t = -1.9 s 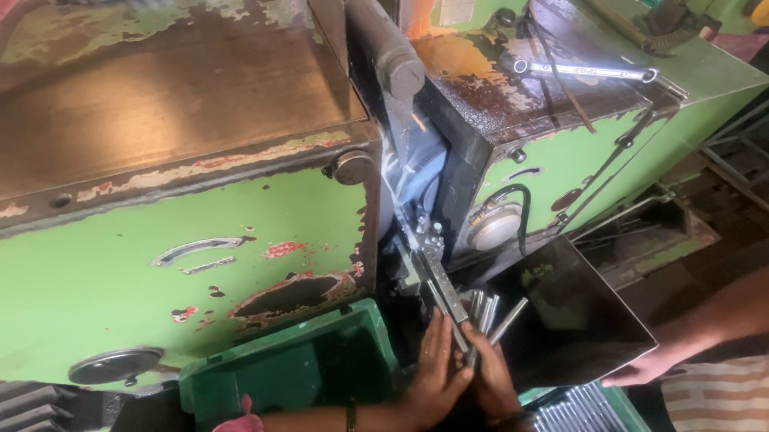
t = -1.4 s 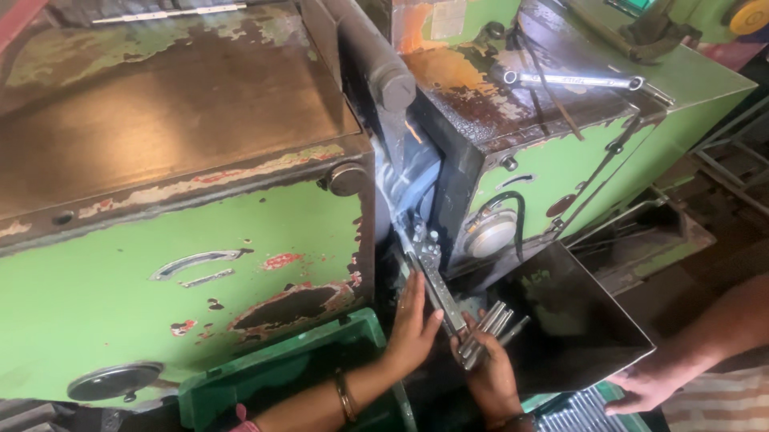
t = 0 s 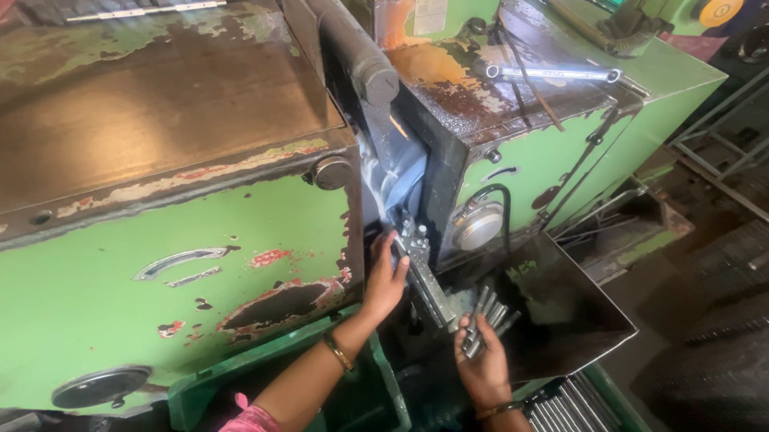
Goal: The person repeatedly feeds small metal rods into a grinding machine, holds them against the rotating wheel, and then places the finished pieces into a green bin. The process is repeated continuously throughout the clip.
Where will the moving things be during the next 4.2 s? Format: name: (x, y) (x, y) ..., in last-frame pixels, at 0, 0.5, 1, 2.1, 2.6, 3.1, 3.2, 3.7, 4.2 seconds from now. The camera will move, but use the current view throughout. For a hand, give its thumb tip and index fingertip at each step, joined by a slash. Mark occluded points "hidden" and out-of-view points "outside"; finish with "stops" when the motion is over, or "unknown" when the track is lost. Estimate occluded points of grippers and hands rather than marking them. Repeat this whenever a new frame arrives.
steel rod: hidden (441, 328) (411, 274) (404, 255) (399, 248) (395, 241) hidden hidden hidden
steel rod: hidden hidden hidden hidden hidden (456, 316) (445, 315) (416, 284) (405, 258)
left hand: (406, 259)/(392, 232) (414, 286)/(394, 259) (439, 327)/(414, 285) (412, 273)/(393, 240) (407, 261)/(393, 233) (404, 256)/(392, 233) (408, 275)/(389, 249) (444, 340)/(419, 296) (419, 287)/(400, 252)
right hand: (482, 317)/(475, 315) (456, 331)/(446, 327) (470, 318)/(459, 308) (476, 319)/(473, 310) (478, 318)/(473, 312) (469, 329)/(461, 319) (465, 330)/(457, 317) (472, 322)/(462, 317) (474, 321)/(470, 309)

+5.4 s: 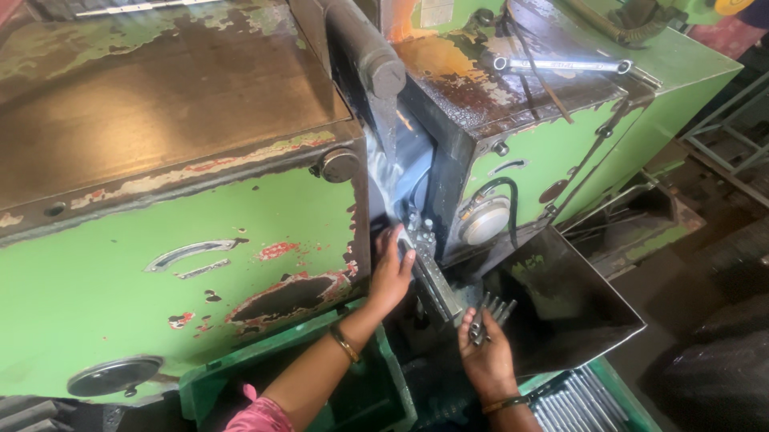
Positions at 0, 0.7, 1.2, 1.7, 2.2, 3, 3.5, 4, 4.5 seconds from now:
bunch of steel rods: (490, 318) (476, 305) (483, 316) (491, 319) (487, 320) (485, 308) (471, 299) (481, 310) (487, 314)
steel rod: hidden (444, 315) (416, 266) (408, 249) (408, 249) (403, 237) hidden hidden hidden
steel rod: hidden hidden hidden hidden hidden (472, 311) (443, 311) (415, 258) (410, 248)
left hand: (411, 251)/(398, 225) (457, 359)/(437, 313) (434, 298)/(414, 259) (424, 276)/(405, 241) (419, 266)/(401, 232) (411, 246)/(400, 224) (464, 358)/(437, 309) (431, 286)/(407, 250) (424, 271)/(402, 237)
right hand: (487, 310)/(478, 309) (463, 318)/(453, 305) (480, 314)/(470, 302) (487, 314)/(476, 309) (487, 312)/(476, 311) (477, 321)/(464, 301) (466, 317)/(454, 305) (480, 313)/(474, 308) (488, 311)/(477, 307)

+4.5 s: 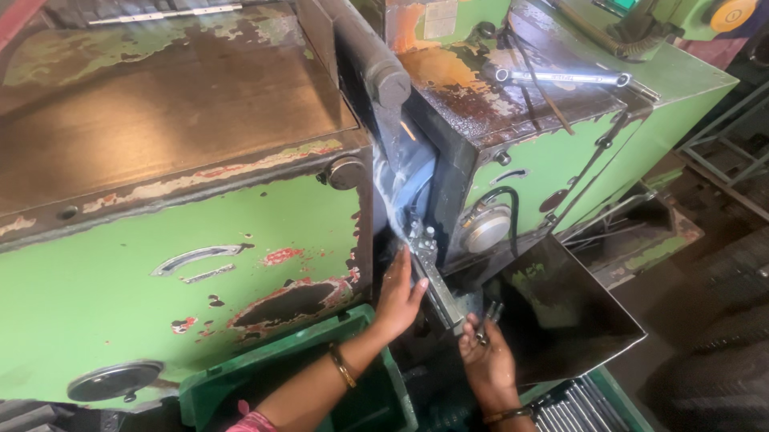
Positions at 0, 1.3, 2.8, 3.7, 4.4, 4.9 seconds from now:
bunch of steel rods: (488, 323) (480, 316) (476, 315) (474, 314) hidden hidden
steel rod: hidden (474, 322) (411, 256) (405, 244) hidden hidden
steel rod: hidden hidden hidden hidden (447, 322) (413, 265)
left hand: (425, 280)/(403, 245) (413, 259)/(398, 233) (423, 278)/(403, 242) (414, 258)/(400, 230) (463, 371)/(442, 322) (433, 300)/(414, 261)
right hand: (490, 320)/(478, 316) (485, 328)/(466, 321) (483, 317)/(465, 304) (483, 317)/(465, 301) (467, 327)/(459, 303) (495, 314)/(471, 302)

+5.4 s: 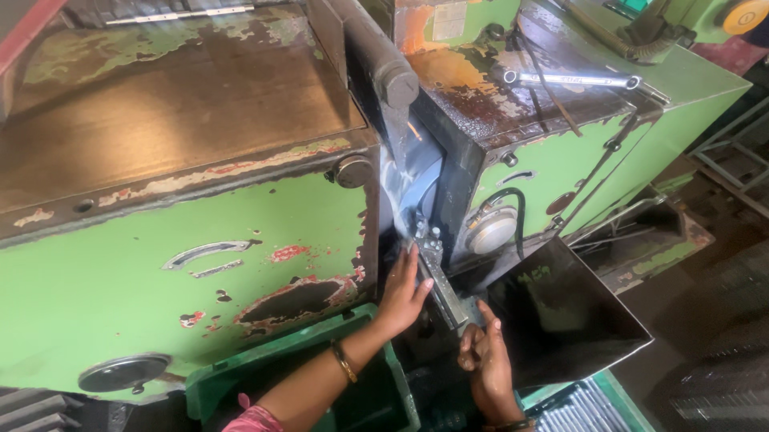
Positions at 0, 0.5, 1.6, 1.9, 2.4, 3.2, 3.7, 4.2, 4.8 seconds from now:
bunch of steel rods: hidden hidden hidden hidden hidden hidden (553, 423) (556, 415) (553, 389)
steel rod: (417, 256) (414, 250) (408, 243) hidden hidden hidden hidden hidden hidden
left hand: (430, 281)/(412, 245) (425, 268)/(409, 235) (412, 243)/(404, 230) (424, 264)/(407, 236) (322, 342)/(331, 312) (340, 349)/(358, 313) (343, 352)/(360, 315) (348, 352)/(366, 318) (349, 355)/(365, 321)
right hand: (501, 315)/(476, 304) (500, 313)/(476, 304) (498, 317)/(480, 298) (532, 335)/(526, 303) (579, 373)/(588, 360) (528, 425)/(554, 407) outside/(553, 409) (543, 426)/(550, 421) (542, 398)/(546, 390)

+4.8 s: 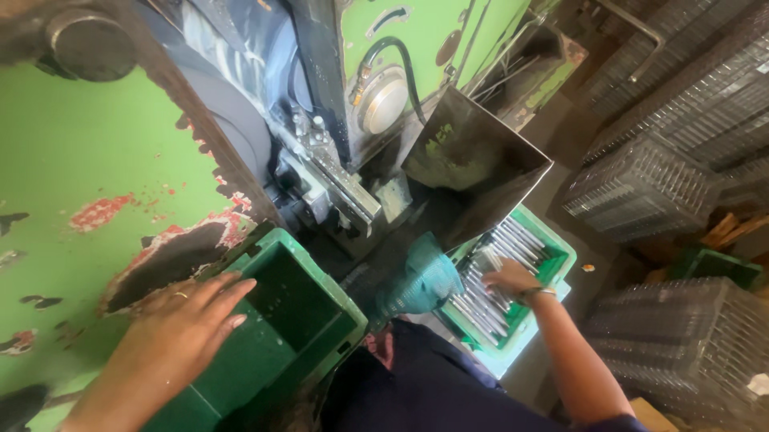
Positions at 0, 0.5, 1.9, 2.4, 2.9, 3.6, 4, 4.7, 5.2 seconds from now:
bunch of steel rods: (490, 269) (494, 283) (395, 247) (395, 229) (395, 248) (400, 243) (402, 246) (392, 252) (401, 243)
steel rod: hidden hidden (379, 253) (357, 235) (306, 186) (300, 177) (291, 170) hidden hidden
steel rod: hidden hidden hidden hidden hidden hidden hidden (366, 246) (322, 208)
left hand: (240, 324)/(249, 279) (244, 326)/(254, 280) (310, 193)/(302, 166) (380, 277)/(346, 232) (329, 215)/(292, 177) (313, 193)/(287, 160) (303, 184)/(279, 154) (320, 217)/(291, 188) (364, 260)/(325, 218)
right hand: (481, 281)/(484, 272) (492, 275)/(486, 267) (394, 250)/(378, 239) (382, 239)/(372, 237) (388, 236)/(385, 229) (392, 233)/(387, 228) (396, 231)/(390, 231) (381, 251)/(370, 247) (390, 231)/(383, 229)

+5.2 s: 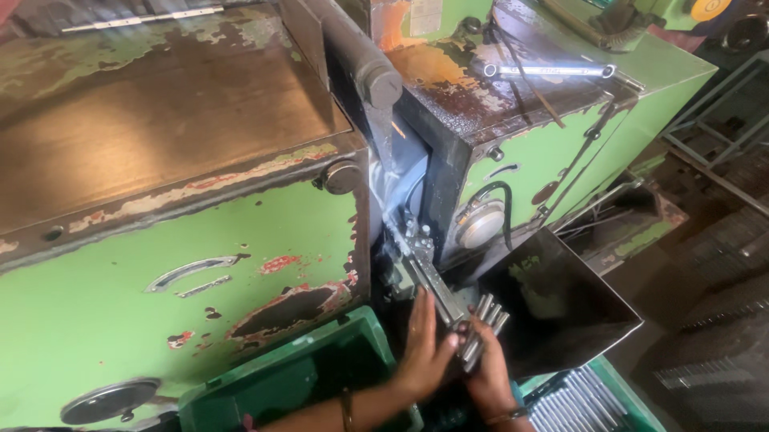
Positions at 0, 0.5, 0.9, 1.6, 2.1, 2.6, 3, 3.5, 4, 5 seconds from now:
steel rod: (424, 284) (410, 260) (409, 254) (402, 244) hidden hidden hidden hidden hidden hidden
steel rod: hidden hidden hidden hidden (463, 322) (435, 299) (413, 264) (411, 256) (408, 249) hidden
left hand: (452, 338)/(425, 293) (426, 283)/(401, 249) (422, 275)/(400, 242) (412, 259)/(395, 231) (417, 271)/(392, 245) (458, 347)/(431, 299) (431, 292)/(408, 258) (422, 277)/(403, 244) (418, 266)/(399, 234) (469, 372)/(445, 324)
right hand: (475, 317)/(466, 313) (481, 320)/(483, 308) (484, 318)/(483, 309) (484, 319)/(477, 316) (477, 330)/(470, 308) (473, 320)/(463, 311) (473, 319)/(466, 307) (475, 319)/(471, 316) (479, 317)/(471, 315) (463, 323)/(452, 327)

